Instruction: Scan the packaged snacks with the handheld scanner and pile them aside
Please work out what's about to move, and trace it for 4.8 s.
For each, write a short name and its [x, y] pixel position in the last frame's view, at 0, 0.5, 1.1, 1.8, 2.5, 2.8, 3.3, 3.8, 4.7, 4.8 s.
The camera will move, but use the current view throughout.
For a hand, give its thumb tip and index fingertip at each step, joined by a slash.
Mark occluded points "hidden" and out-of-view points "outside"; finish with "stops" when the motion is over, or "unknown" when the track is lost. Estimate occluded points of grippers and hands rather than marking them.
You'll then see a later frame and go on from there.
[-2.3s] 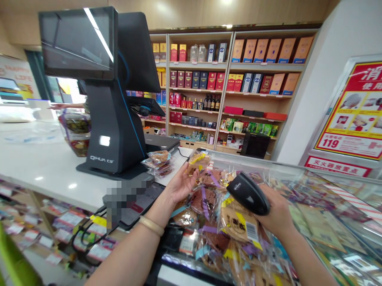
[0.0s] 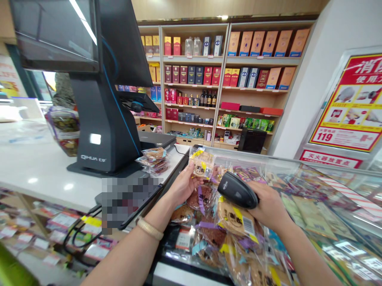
yellow-striped snack packet: [202, 164] [197, 162] [155, 154] [155, 149] [155, 149] [155, 149] [155, 149] [155, 149] hidden hidden
yellow-striped snack packet: hidden hidden [192, 176] [192, 176] [187, 170] [182, 166] [193, 169] [194, 168] [157, 151] [157, 151]
left hand: [195, 163]/[201, 166] [188, 161]/[196, 163] [159, 159]/[159, 153] [186, 175]/[186, 161] [184, 172]/[188, 166] [184, 163]/[178, 161] [188, 160]/[183, 160] [186, 160]/[187, 159] [158, 156]/[162, 154] [159, 156]/[161, 153]

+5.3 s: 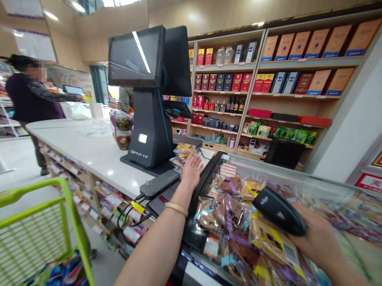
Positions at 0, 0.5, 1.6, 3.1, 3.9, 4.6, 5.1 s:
black handheld barcode scanner: [279, 211] [277, 209] [274, 208] [275, 210] [273, 209] [275, 208] [281, 201]
purple-striped snack packet: [231, 184] [231, 186] [229, 169] [206, 176] stops
blue-striped snack packet: hidden hidden hidden [224, 183] [227, 185] [227, 174] [233, 167]
left hand: [195, 158]/[194, 153] [226, 195]/[233, 178] [220, 164]/[226, 161] [210, 173]/[210, 169] [221, 192]/[229, 184] [219, 166]/[221, 167] [232, 176]/[226, 169]
right hand: [282, 220]/[279, 209] [281, 218]/[275, 206] [275, 217]/[272, 209] [278, 218]/[273, 210] [273, 217]/[271, 207] [279, 217]/[274, 209] [287, 216]/[278, 205]

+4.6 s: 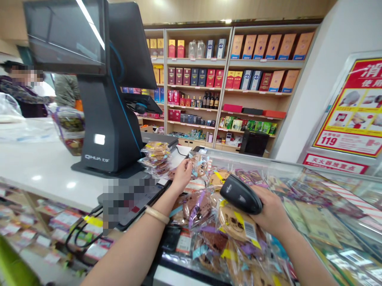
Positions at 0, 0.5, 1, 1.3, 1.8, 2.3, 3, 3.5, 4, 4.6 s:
black handheld barcode scanner: [241, 195] [246, 188] [249, 184] [247, 185] [247, 186] [246, 188] [247, 190] [243, 193] [246, 192] [246, 191]
blue-striped snack packet: [200, 169] [204, 162] [200, 160] [179, 165] [176, 171] [176, 171] [176, 171] [176, 171] hidden hidden
purple-striped snack packet: [198, 207] [198, 207] [198, 207] [198, 207] [198, 207] [198, 209] [182, 163] [193, 170] [184, 168] [174, 167]
left hand: [192, 162]/[195, 163] [205, 171]/[199, 165] [198, 165]/[193, 159] [178, 163]/[177, 162] [199, 184]/[199, 182] [201, 203]/[204, 187] [188, 171]/[191, 164] [197, 173]/[202, 170] unknown
right hand: [244, 203]/[241, 196] [251, 200]/[244, 191] [248, 195]/[247, 188] [247, 196]/[247, 190] [250, 196]/[246, 188] [250, 199]/[245, 191] [250, 199]/[246, 193] [241, 202]/[240, 192] [250, 200]/[244, 190] [249, 199]/[244, 190]

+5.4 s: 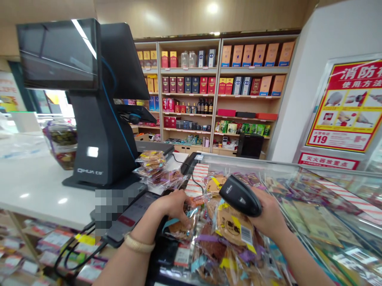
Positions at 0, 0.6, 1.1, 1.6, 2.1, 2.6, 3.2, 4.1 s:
black handheld barcode scanner: [241, 196] [242, 196] [241, 197] [236, 205] [232, 204] [235, 204] [239, 197] [250, 188]
blue-striped snack packet: [180, 226] [184, 196] [174, 176] [180, 179] [183, 180] [188, 177] [172, 174] [171, 173]
yellow-striped snack packet: [235, 227] [235, 227] [235, 227] [235, 227] [235, 227] [235, 227] [235, 227] [227, 213]
left hand: [188, 230]/[191, 208] [187, 179]/[179, 181] [185, 181]/[188, 173] [189, 182]/[193, 173] [194, 184]/[201, 175] [186, 175]/[189, 176] [172, 180]/[176, 174] [215, 205]/[230, 206]
right hand: [246, 204]/[238, 195] [247, 204]/[241, 195] [245, 206]/[240, 198] [239, 212]/[234, 205] [239, 214]/[234, 211] [238, 212]/[235, 208] [245, 206]/[238, 199] [251, 197]/[250, 191]

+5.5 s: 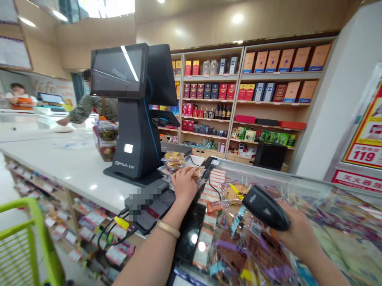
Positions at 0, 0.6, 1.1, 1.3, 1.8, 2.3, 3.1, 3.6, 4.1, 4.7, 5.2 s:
black handheld barcode scanner: [266, 208] [274, 206] [275, 200] [274, 201] [270, 200] [271, 199] [272, 202] [271, 201] [271, 198] [272, 200] [264, 204]
yellow-striped snack packet: [236, 193] [236, 193] [236, 193] [239, 193] [220, 172] [227, 176] [192, 171] [193, 170] [196, 169] stops
purple-striped snack packet: [266, 252] [266, 252] [266, 252] [266, 252] [266, 252] [266, 252] [266, 252] [266, 252] [267, 249] [237, 188] [234, 186]
left hand: [191, 179]/[198, 168] [208, 181]/[208, 167] [238, 208]/[236, 189] [234, 202]/[234, 194] [218, 179]/[215, 179] [227, 186]/[221, 182] [189, 163]/[183, 160] [194, 169]/[190, 162] [249, 225]/[231, 231] [230, 186]/[227, 195] [223, 185]/[224, 193]
right hand: [273, 220]/[265, 208] [274, 215]/[272, 211] [277, 210]/[277, 206] [276, 210]/[277, 208] [273, 210]/[270, 204] [271, 208]/[272, 206] [271, 212]/[271, 209] [273, 211]/[271, 208] [274, 210]/[270, 200] [274, 210]/[271, 203] [272, 216]/[264, 207]

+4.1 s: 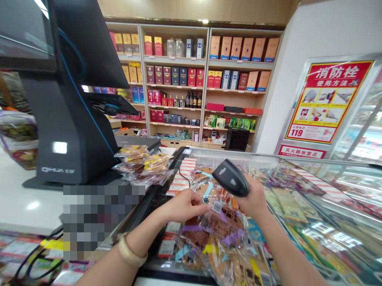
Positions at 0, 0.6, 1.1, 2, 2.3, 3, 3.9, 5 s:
black handheld barcode scanner: [230, 178] [231, 179] [225, 184] [229, 184] [228, 183] stops
purple-striped snack packet: [226, 223] [198, 175] [197, 174] [152, 157] [153, 157] [153, 157] [153, 157] hidden
blue-striped snack packet: [207, 193] [207, 193] [207, 193] [207, 193] [207, 193] [205, 201] [188, 167] [147, 148]
left hand: [211, 207]/[196, 216] [192, 175]/[191, 184] [186, 175]/[189, 182] [148, 160]/[151, 166] unknown
right hand: [232, 187]/[230, 179] [232, 187]/[230, 182] [231, 193]/[225, 187] [229, 192]/[229, 190] [230, 191]/[230, 190] [230, 188]/[229, 183] stops

